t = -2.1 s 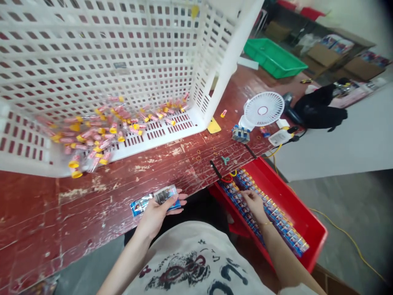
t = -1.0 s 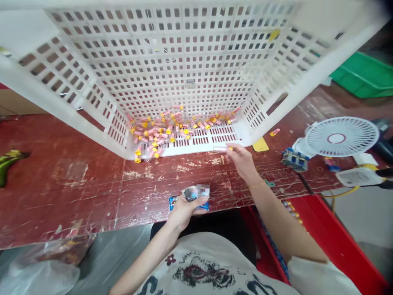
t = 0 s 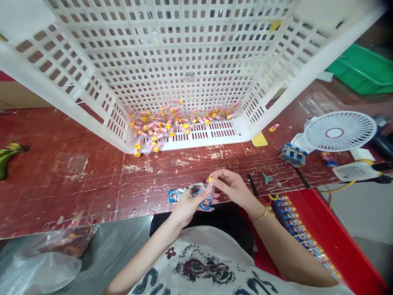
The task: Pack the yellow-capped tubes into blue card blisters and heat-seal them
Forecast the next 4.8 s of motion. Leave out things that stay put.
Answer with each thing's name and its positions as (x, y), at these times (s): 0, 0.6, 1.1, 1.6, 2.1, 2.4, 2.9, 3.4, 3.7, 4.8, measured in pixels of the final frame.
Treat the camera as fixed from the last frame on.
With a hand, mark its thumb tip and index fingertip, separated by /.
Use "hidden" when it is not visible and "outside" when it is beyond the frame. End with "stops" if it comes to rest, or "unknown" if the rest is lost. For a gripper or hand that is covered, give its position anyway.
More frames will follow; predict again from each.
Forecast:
stack of blue cards: (199, 195) (202, 185) (213, 193) (215, 195) (214, 194) (215, 193) (184, 189) (185, 185) (190, 185) (179, 190)
yellow-capped tube: (209, 185) (217, 188) (275, 199) (291, 230) hidden hidden hidden hidden hidden hidden
yellow-capped tube: hidden hidden hidden hidden hidden hidden (189, 131) (199, 149) (206, 161) (187, 173)
left hand: (212, 189)/(214, 190) (217, 191)/(216, 186) (221, 190)/(223, 192) (224, 193)/(224, 194) (222, 192)/(223, 194) (223, 195)/(224, 195) (193, 184)/(193, 185) (193, 181)/(196, 183) (200, 182)/(200, 184) (193, 194)/(188, 190)
right hand: (213, 187)/(213, 181) (206, 205)/(217, 182) (285, 200)/(284, 201) (284, 224)/(289, 224) (264, 222)/(282, 214) (282, 224)/(302, 221) (185, 135)/(184, 131) (202, 147)/(204, 141) (209, 161)/(212, 158) (193, 173)/(194, 171)

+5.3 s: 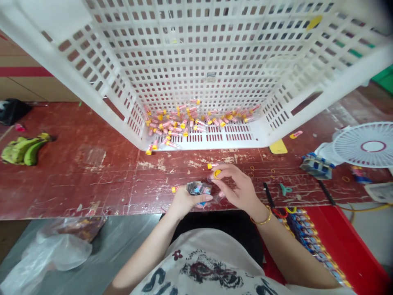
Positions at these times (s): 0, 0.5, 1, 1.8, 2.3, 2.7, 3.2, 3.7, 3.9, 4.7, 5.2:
stack of blue cards: (198, 191) (198, 189) (207, 194) (211, 188) (214, 192) (213, 192) (209, 195) (226, 203) (222, 202) (220, 199) (204, 196)
yellow-capped tube: (216, 179) (241, 197) (240, 181) (223, 192) (231, 191) (229, 189) (264, 191) (309, 254) (317, 253) hidden hidden
left hand: (213, 198)/(207, 192) (211, 190)/(208, 189) (220, 200)/(216, 193) (226, 185)/(228, 188) (231, 195)/(230, 194) (231, 195)/(230, 192) (222, 192)/(224, 191) (237, 201)/(238, 198) (233, 200)/(234, 195) (228, 196)/(230, 193) (213, 193)/(213, 191)
right hand: (217, 183)/(217, 182) (238, 186)/(240, 189) (245, 184)/(248, 182) (214, 218)/(223, 185) (219, 206)/(233, 183) (230, 195)/(233, 187) (281, 191)/(280, 191) (308, 247)/(307, 252) (307, 243)/(311, 244) (281, 244)/(306, 238) (214, 163)/(211, 158)

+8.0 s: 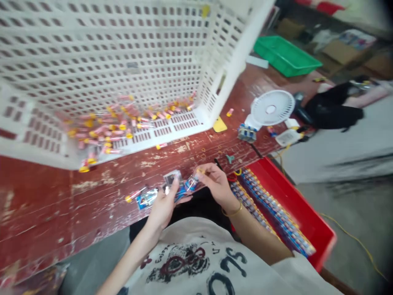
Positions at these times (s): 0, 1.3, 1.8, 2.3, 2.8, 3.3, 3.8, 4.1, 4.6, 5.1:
stack of blue cards: (173, 183) (156, 188) (162, 184) (159, 186) (161, 180) (166, 181) (177, 183) (185, 185) (180, 188) (148, 193)
yellow-capped tube: (162, 146) (163, 148) (181, 157) (178, 161) (177, 180) (185, 179) (238, 179) (262, 216) hidden hidden
left hand: (183, 181)/(186, 183) (165, 186)/(167, 184) (170, 182)/(173, 180) (176, 185)/(172, 185) (175, 176)/(180, 175) (182, 182)/(183, 178) (186, 179)/(191, 178) (197, 187)/(196, 183) (187, 188)/(190, 185) (157, 187)/(161, 185)
right hand: (206, 174)/(208, 173) (168, 152)/(164, 148) (178, 164)/(180, 149) (176, 171)/(178, 160) (173, 205)/(174, 174) (175, 197)/(182, 173) (245, 177)/(246, 177) (262, 211)/(264, 214) (248, 186)/(250, 184) (161, 123)/(159, 118)

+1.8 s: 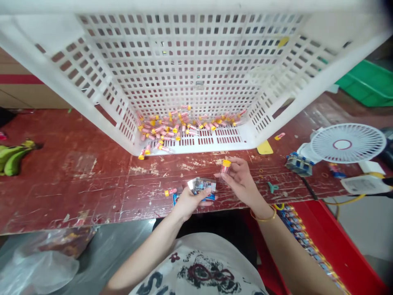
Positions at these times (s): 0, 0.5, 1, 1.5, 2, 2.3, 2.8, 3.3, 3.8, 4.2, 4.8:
stack of blue cards: (203, 188) (201, 189) (204, 185) (208, 187) (217, 193) (224, 196) (218, 198) (189, 193) (211, 197) (214, 193) (219, 196)
yellow-capped tube: (225, 168) (226, 172) (217, 189) (225, 191) (282, 210) (304, 269) hidden hidden hidden hidden hidden
yellow-capped tube: hidden hidden hidden hidden hidden hidden hidden (209, 127) (231, 201) (248, 196) (245, 191)
left hand: (213, 190)/(213, 188) (218, 194)/(211, 192) (220, 185)/(221, 185) (225, 193)/(224, 189) (228, 192)/(230, 192) (237, 203)/(233, 199) (227, 201)/(227, 198) (200, 190)/(199, 188) (222, 199)/(217, 196) (227, 202)/(220, 198) (236, 204)/(225, 201)
right hand: (223, 174)/(228, 161) (225, 182)/(231, 172) (211, 212)/(218, 183) (214, 206)/(226, 184) (293, 212)/(292, 212) (303, 261)/(307, 267) (292, 223)/(295, 222) (207, 131)/(207, 126) (246, 209)/(239, 192) (248, 207)/(244, 189) (241, 197)/(252, 188)

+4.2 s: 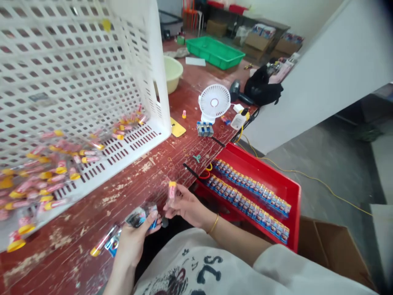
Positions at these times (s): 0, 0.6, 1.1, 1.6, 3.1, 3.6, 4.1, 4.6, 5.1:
stack of blue cards: (141, 216) (142, 219) (141, 222) (137, 225) (151, 213) (164, 215) stops
yellow-capped tube: (171, 193) (161, 196) (158, 191) (152, 203) (200, 190) (244, 202) (236, 196) stops
left hand: (157, 215)/(155, 213) (159, 213)/(156, 215) (157, 219)/(153, 220) (152, 217)/(156, 210) (160, 206)/(164, 200) (173, 207)/(175, 204) stops
right hand: (171, 207)/(169, 188) (160, 203)/(164, 189) (162, 198)/(164, 184) (153, 202)/(158, 192) (200, 203)/(204, 184) (241, 210)/(245, 198) (231, 202)/(236, 186) stops

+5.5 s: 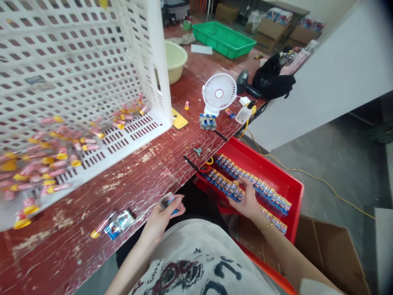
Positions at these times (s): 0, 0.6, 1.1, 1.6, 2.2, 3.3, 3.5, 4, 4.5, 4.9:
stack of blue cards: (169, 202) (193, 201) (195, 199) (179, 203) (154, 211) (109, 221) (112, 221) (115, 211) (123, 212) (153, 210)
yellow-capped tube: (237, 191) (208, 201) (210, 200) (238, 191) hidden hidden hidden hidden hidden hidden
yellow-capped tube: hidden hidden hidden hidden hidden (108, 180) (107, 192) (132, 204) (139, 199) (258, 191)
left hand: (182, 197)/(184, 197) (211, 201)/(210, 197) (209, 198)/(209, 196) (187, 198)/(191, 194) (163, 205)/(166, 203) (123, 217)/(124, 215) (126, 215)/(125, 218) (126, 199)/(139, 197) (137, 204)/(144, 198) (161, 203)/(165, 197)
right hand: (229, 196)/(238, 178) (208, 218)/(217, 188) (210, 213)/(219, 184) (233, 197)/(241, 182) (200, 188)/(200, 178) (108, 189)/(107, 168) (108, 201)/(111, 180) (130, 232)/(130, 195) (133, 223)/(136, 192) (247, 196)/(257, 187)

